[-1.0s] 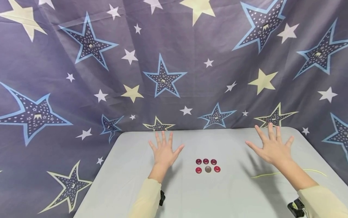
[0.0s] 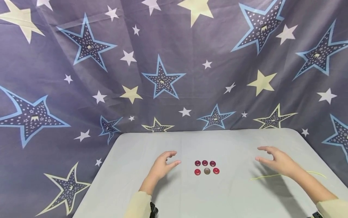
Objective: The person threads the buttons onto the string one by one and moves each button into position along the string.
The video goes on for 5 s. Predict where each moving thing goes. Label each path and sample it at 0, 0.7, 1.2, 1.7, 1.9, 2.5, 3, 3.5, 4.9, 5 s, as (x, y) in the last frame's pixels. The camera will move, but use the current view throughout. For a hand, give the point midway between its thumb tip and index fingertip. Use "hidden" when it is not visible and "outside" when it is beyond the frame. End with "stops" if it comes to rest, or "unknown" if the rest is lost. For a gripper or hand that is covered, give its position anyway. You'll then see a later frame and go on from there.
yellow string: (279, 175) (279, 175) (279, 175) (286, 173) (283, 173) (273, 172) (268, 174) (269, 178) (263, 180) (263, 180)
left hand: (175, 156) (184, 170) (189, 170) (194, 171) (194, 171) (195, 171) (195, 172) (194, 172) (195, 167) (196, 167)
right hand: (252, 152) (249, 176) (248, 178) (248, 177) (246, 176) (239, 172) (236, 171) (234, 170) (225, 170) (224, 170)

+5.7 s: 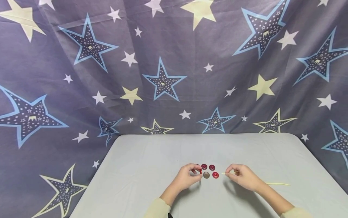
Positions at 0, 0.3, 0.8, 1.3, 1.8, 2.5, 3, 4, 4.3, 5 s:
yellow string: (269, 183) (267, 183) (265, 184) (260, 183) (255, 183) stops
red button: (201, 171) (203, 171) (206, 171) (208, 173) (210, 173) stops
left hand: (198, 172) (200, 171) (202, 170) (204, 172) (206, 173) stops
right hand: (222, 173) (221, 173) (219, 172) (215, 173) (212, 175) stops

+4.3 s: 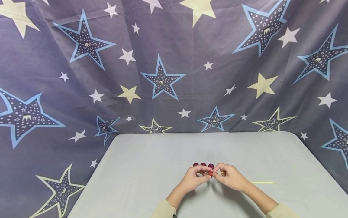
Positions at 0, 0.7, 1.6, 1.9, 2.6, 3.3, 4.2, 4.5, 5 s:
yellow string: (253, 182) (252, 182) (253, 182) (253, 183) (255, 183) (257, 182) (259, 182) (262, 183) (217, 177)
red button: (210, 173) (210, 174) (210, 174) (211, 174) (212, 174) (214, 175) (216, 177) (219, 177) (221, 177)
right hand: (209, 175) (209, 175) (208, 174) (209, 173) (208, 177) (209, 176) (213, 178) (214, 178) (217, 177)

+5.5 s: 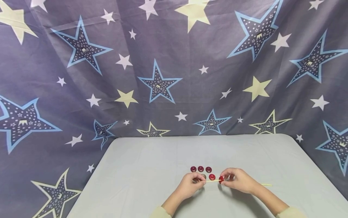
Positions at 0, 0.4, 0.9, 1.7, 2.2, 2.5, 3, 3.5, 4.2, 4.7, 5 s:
yellow string: (216, 180) (218, 180) (220, 180) (224, 180) (227, 181) (228, 181) (230, 182) (232, 182) stops
red button: (221, 179) (224, 179) (226, 178) (229, 179) (232, 179) (233, 180) (236, 180) (239, 180) (242, 180) stops
left hand: (202, 181) (201, 182) (200, 182) (199, 183) (198, 183) (197, 184) (196, 184) stops
right hand: (217, 179) (219, 179) (222, 179) (225, 179) (228, 179) (228, 180) (231, 180) (234, 180) (236, 181) stops

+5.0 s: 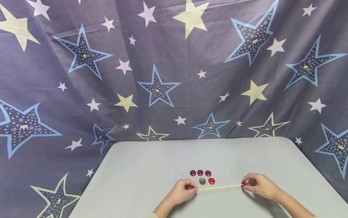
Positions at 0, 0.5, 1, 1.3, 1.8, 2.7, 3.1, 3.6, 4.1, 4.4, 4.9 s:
red button: (244, 183) (246, 183) (249, 183) (250, 183) (252, 183) (253, 183) (251, 186) stops
right hand: (238, 184) (241, 184) (245, 184) (245, 183) (247, 184) (249, 183) (250, 178) (246, 176) (238, 176) (233, 177) (224, 178)

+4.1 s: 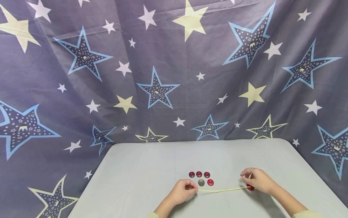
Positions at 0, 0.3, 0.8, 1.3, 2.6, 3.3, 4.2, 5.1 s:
yellow string: (233, 190) (232, 189) (232, 190) (223, 191) (236, 189) (236, 188) (237, 189) (240, 188)
left hand: (194, 189) (193, 189) (194, 188) (195, 188) (198, 186) (197, 186) (197, 187) (196, 182)
right hand: (237, 177) (232, 178) (223, 179) (213, 182) (199, 187) (199, 189) (199, 187) (203, 184)

